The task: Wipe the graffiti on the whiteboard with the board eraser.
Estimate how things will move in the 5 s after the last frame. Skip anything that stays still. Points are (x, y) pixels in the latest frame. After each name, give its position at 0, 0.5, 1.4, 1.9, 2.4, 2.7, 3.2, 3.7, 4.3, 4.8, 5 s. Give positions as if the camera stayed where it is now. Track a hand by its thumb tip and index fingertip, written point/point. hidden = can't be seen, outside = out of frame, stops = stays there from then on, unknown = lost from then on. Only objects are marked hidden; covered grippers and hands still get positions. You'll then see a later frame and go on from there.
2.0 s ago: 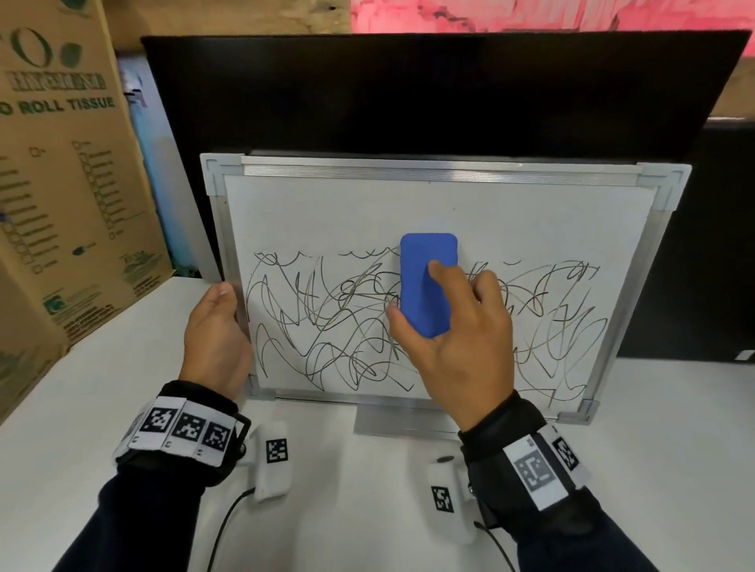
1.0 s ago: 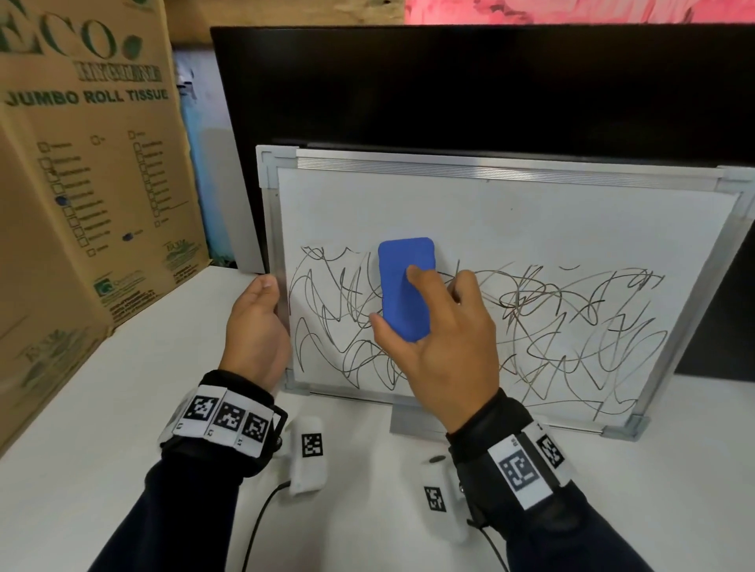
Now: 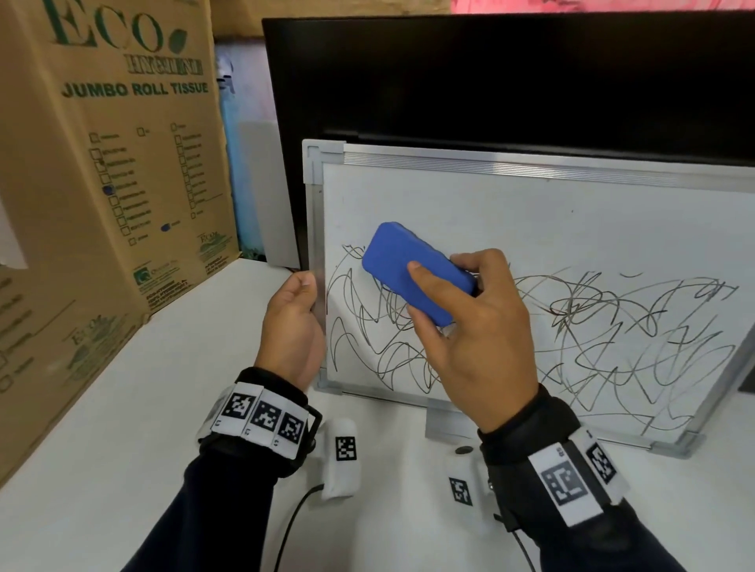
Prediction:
blue board eraser: (418, 272) (388, 272) (376, 278) (373, 310) (393, 303) (406, 297) (447, 296) (476, 299) (512, 299) (535, 300) (529, 300)
left hand: (311, 281)/(332, 275) (312, 280)/(331, 277) (316, 281)/(337, 276) (316, 278)/(331, 279) (317, 282)/(333, 276) (316, 282)/(333, 279) (315, 283)/(333, 278) (318, 284)/(331, 280) (313, 285)/(325, 288) (300, 280)/(317, 286) (301, 282)/(313, 290)
right hand: (417, 309)/(417, 264) (388, 309)/(389, 266) (376, 323)/(378, 276) (368, 357)/(372, 311) (400, 335)/(391, 297) (412, 329)/(406, 294) (450, 332)/(450, 295) (480, 335)/(481, 297) (515, 334)/(521, 298) (535, 335)/(542, 298) (530, 336)/(538, 297)

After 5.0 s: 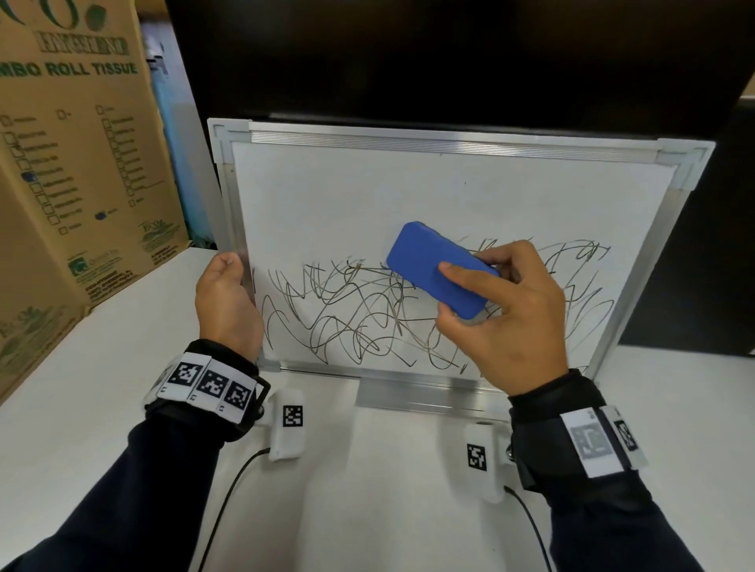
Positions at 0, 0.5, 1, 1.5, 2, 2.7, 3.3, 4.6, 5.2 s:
blue board eraser: (441, 269) (472, 269) (504, 273) (525, 274) (557, 277) (561, 270) (603, 282) (597, 302) (603, 329)
left hand: (236, 263)/(245, 270) (239, 251)/(250, 239) (359, 221)/(345, 170) (464, 187)/(469, 130) (456, 186)/(460, 133) stops
right hand: (444, 301)/(448, 265) (471, 306)/(480, 268) (503, 306)/(515, 270) (518, 308)/(533, 272) (554, 310)/(568, 278) (557, 304)/(571, 271) (579, 308)/(611, 288) (563, 307)/(608, 282) (578, 329)/(623, 307)

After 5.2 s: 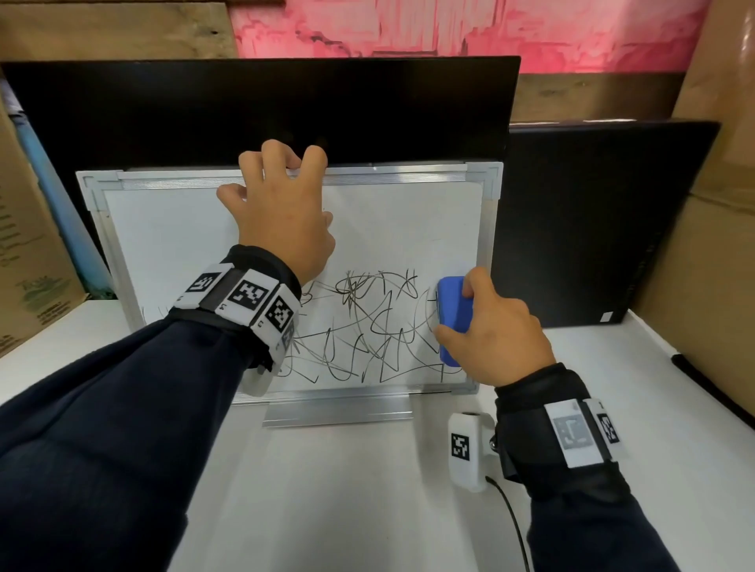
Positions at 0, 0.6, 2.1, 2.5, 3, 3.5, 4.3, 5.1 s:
blue board eraser: (459, 320) (418, 323) (376, 313) (374, 309) (359, 318) (342, 329) (314, 306) (282, 324)
left hand: (321, 217)/(313, 171) (325, 214)/(316, 170) (280, 229)/(270, 169) (283, 229)/(271, 170) (283, 229)/(271, 168) (283, 227)/(271, 167) (248, 230)/(260, 158) (206, 213)/(223, 157)
right hand: (441, 323)/(469, 299) (398, 327)/(426, 303) (355, 323)/(378, 269) (354, 319)/(371, 265) (337, 327)/(354, 275) (320, 336)/(333, 284) (293, 317)/(306, 263) (262, 335)/(270, 278)

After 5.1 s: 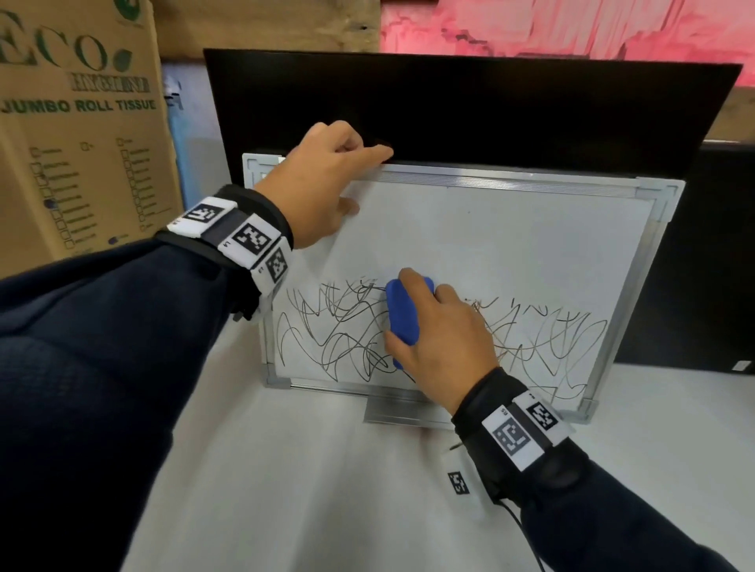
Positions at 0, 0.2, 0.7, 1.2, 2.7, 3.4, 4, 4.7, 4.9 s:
blue board eraser: (409, 322) (412, 307) (389, 319) (374, 308) (307, 320) (395, 330) (371, 313) (535, 328) (555, 348)
left hand: (351, 203)/(377, 149) (354, 204)/(371, 159) (319, 213)/(334, 150) (305, 215)/(300, 161) (302, 209)/(297, 158) (310, 210)/(297, 167) (337, 211)/(294, 164) (345, 211)/(291, 162) (356, 211)/(302, 159)
right hand: (388, 330)/(403, 274) (389, 317)/(407, 265) (371, 329)/(380, 279) (354, 319)/(366, 269) (281, 328)/(299, 289) (373, 337)/(392, 288) (355, 330)/(361, 275) (514, 337)/(537, 281) (535, 360)/(554, 302)

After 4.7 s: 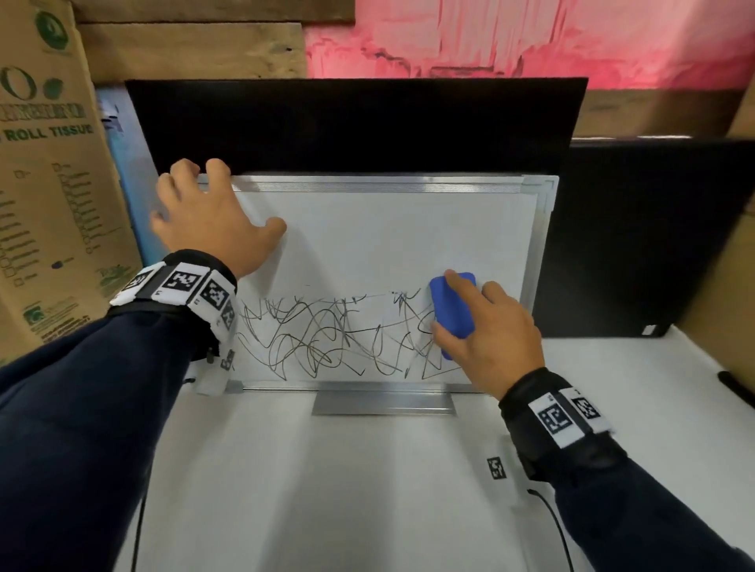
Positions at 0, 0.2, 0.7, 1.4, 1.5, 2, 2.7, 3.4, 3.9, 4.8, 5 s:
blue board eraser: (454, 313) (474, 328) (512, 333) (516, 351) (515, 336) (495, 337) (464, 349) (455, 323) (461, 322) (468, 319) (478, 311)
left hand: (276, 221)/(221, 180) (286, 220)/(231, 176) (436, 230)/(428, 175) stops
right hand: (437, 321)/(453, 271) (458, 341)/(471, 288) (498, 348)/(505, 296) (505, 365)/(512, 322) (503, 352)/(514, 308) (480, 349)/(493, 310) (449, 364)/(456, 320) (449, 345)/(444, 300) (461, 342)/(449, 310) (471, 340)/(457, 317) (483, 333)/(469, 309)

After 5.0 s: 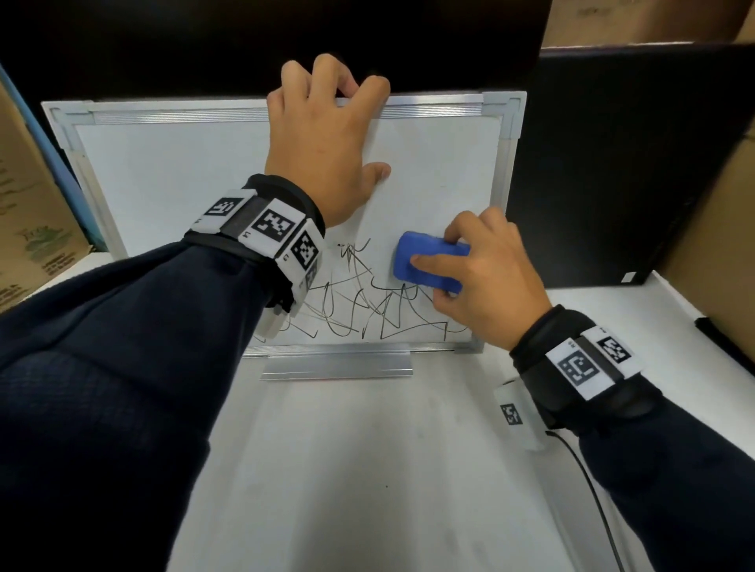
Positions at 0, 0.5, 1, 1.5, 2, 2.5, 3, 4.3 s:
blue board eraser: (436, 263) (447, 292) (473, 269) (468, 287) (466, 313) (466, 302) (460, 315) (426, 311)
left hand: (384, 162)/(367, 99) (386, 159)/(369, 96) (384, 163)/(369, 99) (385, 164)/(367, 103) (387, 164)/(369, 101) (386, 163)/(368, 100) (386, 165)/(368, 100) (362, 173)/(366, 97)
right hand: (442, 287)/(425, 261) (455, 311)/(434, 289) (471, 299)/(460, 262) (451, 297)/(470, 260) (442, 316)/(468, 286) (446, 304)/(469, 273) (438, 316)/(464, 286) (407, 314)/(429, 284)

